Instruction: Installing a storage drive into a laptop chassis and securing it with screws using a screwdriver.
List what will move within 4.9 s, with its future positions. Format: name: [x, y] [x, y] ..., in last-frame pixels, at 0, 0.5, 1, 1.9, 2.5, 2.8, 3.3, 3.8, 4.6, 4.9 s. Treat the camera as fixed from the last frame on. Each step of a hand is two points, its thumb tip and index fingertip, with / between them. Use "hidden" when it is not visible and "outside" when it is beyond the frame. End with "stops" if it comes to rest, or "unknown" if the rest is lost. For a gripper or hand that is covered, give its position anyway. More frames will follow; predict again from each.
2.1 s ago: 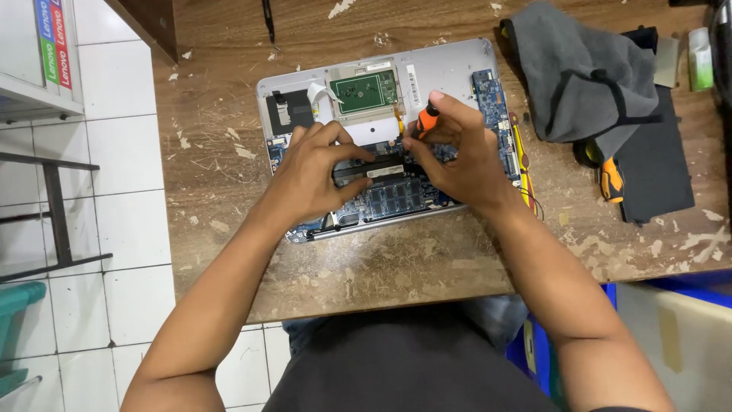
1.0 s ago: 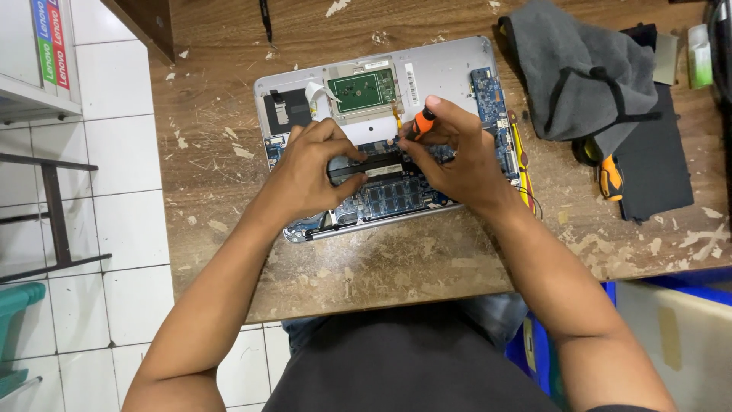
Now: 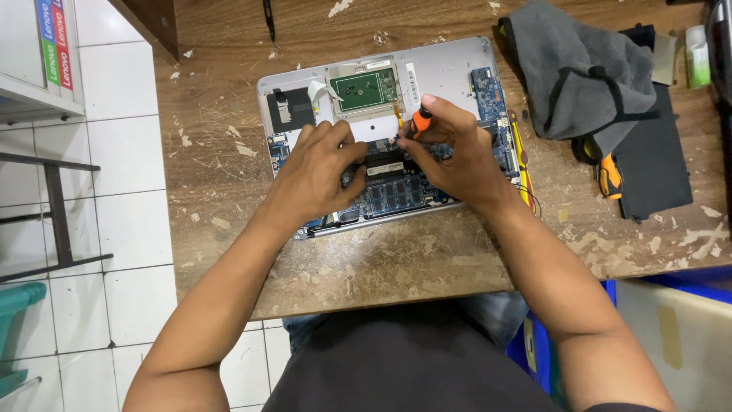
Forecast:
orange and black precision screwdriver: [419, 122] [417, 131] [392, 152] [366, 174] [356, 176] [368, 167] [381, 161] [391, 159] [391, 157] [382, 162]
left hand: [361, 173]/[360, 170] [360, 180]/[363, 156] [359, 185]/[366, 149] [354, 185]/[363, 152] [349, 183]/[362, 155] [337, 155]/[352, 146] [338, 152]/[355, 145] [298, 188]/[289, 184] [276, 187]/[264, 188] [280, 195]/[265, 194]
right hand: [407, 141]/[428, 95] [402, 150]/[424, 103] [382, 171]/[394, 129] [368, 186]/[359, 161] [363, 187]/[346, 170] [369, 187]/[364, 156] [371, 179]/[378, 140] [380, 174]/[410, 128] [377, 175]/[412, 128] [375, 175]/[411, 140]

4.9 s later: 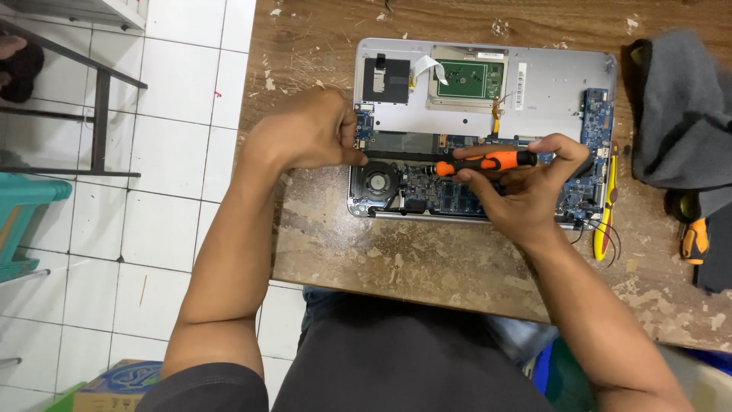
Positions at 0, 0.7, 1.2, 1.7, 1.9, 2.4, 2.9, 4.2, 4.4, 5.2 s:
orange and black precision screwdriver: [483, 162] [475, 162] [476, 161] [478, 161] [481, 161] [491, 159] [467, 172] [666, 258] [682, 260] [700, 272]
gray cloth with black trim: [687, 112] [687, 112] [687, 112] [687, 112] [687, 112] [687, 112] [687, 112] [687, 112] outside outside
left hand: [358, 166]/[342, 162] [357, 171]/[340, 166] [372, 178]/[353, 174] [361, 177]/[341, 169] [367, 175]/[349, 166] [366, 180]/[348, 165] [362, 175]/[342, 156] [634, 243]/[669, 233] [659, 153]/[687, 162] [724, 111]/outside
right hand: [468, 174]/[528, 148] [459, 170]/[512, 146] [459, 171]/[510, 144] [460, 169]/[510, 141] [462, 170]/[512, 141] [467, 167]/[512, 140] [450, 179]/[480, 161] [661, 253]/[675, 256] [676, 262]/[691, 276] [691, 271]/[709, 288]

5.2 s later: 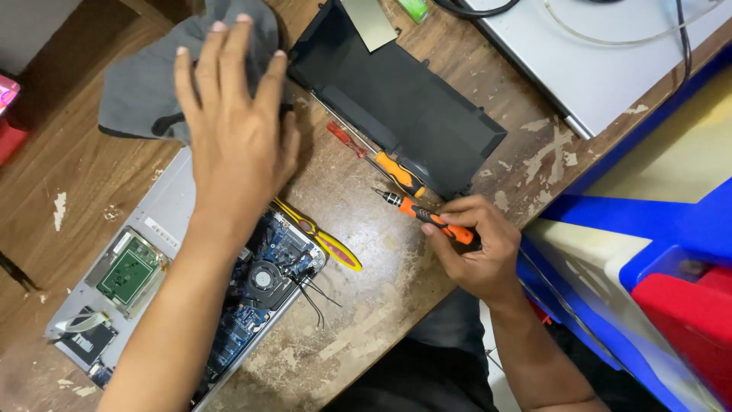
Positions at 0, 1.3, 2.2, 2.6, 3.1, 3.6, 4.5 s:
orange and black precision screwdriver: [430, 219] [457, 186] [435, 251] [441, 266] [457, 245] [453, 222] [435, 224]
gray cloth with black trim: [183, 76] [217, 83] stops
flat black laptop battery: [391, 101] [391, 101] [391, 101] [392, 68] [398, 74] [396, 134] [403, 127]
long screwdriver with yellow-orange handle: [399, 174] [385, 203] [392, 194] [385, 221] stops
left hand: [285, 112]/[277, 51] [327, 168]/[337, 142] [372, 172]/[386, 161] [435, 164]/[459, 130] [409, 196]/[442, 156] [391, 231]/[407, 214] [386, 219]/[377, 186]
right hand: [424, 224]/[448, 225] [457, 190]/[464, 180] [437, 261]/[436, 246] [445, 274]/[444, 256] [460, 251]/[465, 237] [453, 221]/[458, 210] [430, 223]/[435, 214]

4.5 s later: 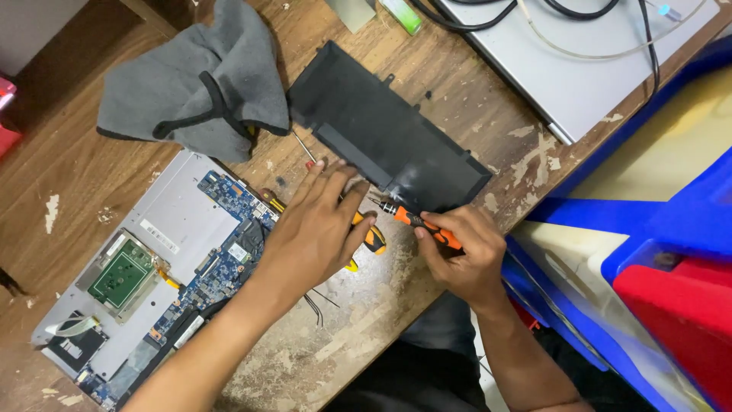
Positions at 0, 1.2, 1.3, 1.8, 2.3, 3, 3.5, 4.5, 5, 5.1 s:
orange and black precision screwdriver: [420, 223] [431, 220] [428, 226] [334, 280] [159, 362] [102, 345] [148, 315] [152, 334] [150, 330] [155, 327]
flat black laptop battery: [387, 133] [406, 124] stops
left hand: [373, 221]/[363, 189] [365, 233]/[350, 185] [363, 241]/[350, 191] [281, 293]/[280, 283] [138, 370]/[144, 360] [158, 399]/[147, 400] [163, 400]/[158, 401] [202, 398]/[151, 349] [203, 397]/[165, 364] [203, 397]/[167, 364]
right hand: [416, 223]/[419, 214] [427, 219]/[435, 212] [423, 225]/[432, 217] [332, 283]/[330, 269] [160, 372]/[141, 355] [105, 352]/[66, 331] [157, 318]/[112, 287] [166, 330]/[118, 317] [166, 326]/[124, 318] [170, 323]/[128, 314]

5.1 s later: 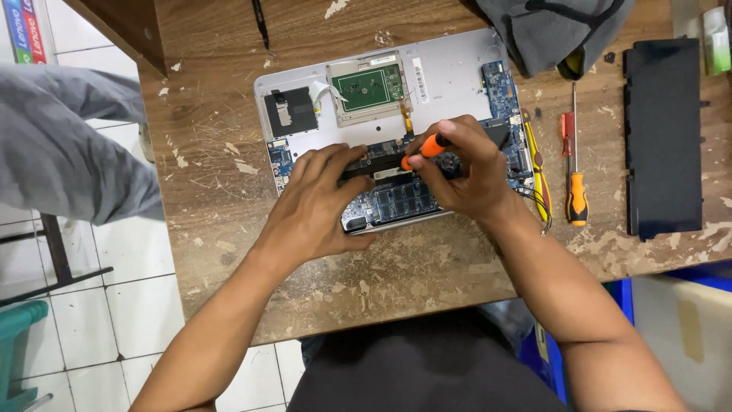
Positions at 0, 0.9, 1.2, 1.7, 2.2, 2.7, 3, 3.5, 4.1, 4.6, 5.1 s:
orange and black precision screwdriver: [427, 151] [440, 135] [432, 140] [427, 134] [417, 121] [420, 115] [430, 113] stops
opened silver laptop chassis: [391, 135] [390, 139] [385, 149] [384, 168] stops
left hand: [370, 240]/[366, 192] [365, 243]/[366, 197] [354, 257]/[370, 202] [343, 276]/[367, 215] [387, 199]/[372, 135] [392, 187]/[378, 126] [389, 182]/[379, 124] stops
right hand: [418, 158]/[444, 123] [430, 141]/[475, 107] [421, 142]/[466, 119] [416, 139]/[465, 124] [407, 125]/[444, 116] [410, 122]/[450, 106] [429, 119]/[472, 99] [434, 116]/[477, 94] stops

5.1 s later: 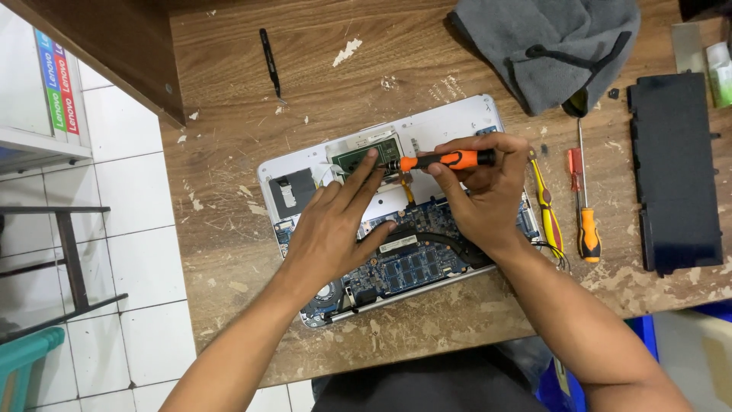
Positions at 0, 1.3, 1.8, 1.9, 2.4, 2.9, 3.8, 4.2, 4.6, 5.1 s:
orange and black precision screwdriver: [443, 160] [443, 161] [445, 160] [445, 160] [444, 162] [443, 162] [443, 164] [438, 178] [435, 184] [434, 183]
left hand: [393, 222]/[384, 171] [392, 222]/[386, 175] [392, 221]/[384, 174] [392, 223]/[384, 174] [392, 223]/[385, 175] [391, 223]/[386, 179] [383, 217]/[376, 189] [372, 206]/[366, 191] [370, 209]/[369, 209] [371, 216]/[371, 213]
right hand: [442, 165]/[482, 145] [438, 166]/[477, 146] [441, 167]/[480, 147] [442, 166]/[481, 146] [438, 167]/[477, 145] [436, 167]/[475, 146] [439, 168]/[480, 146] [431, 179]/[470, 153] [429, 189]/[464, 163] [431, 186]/[463, 161]

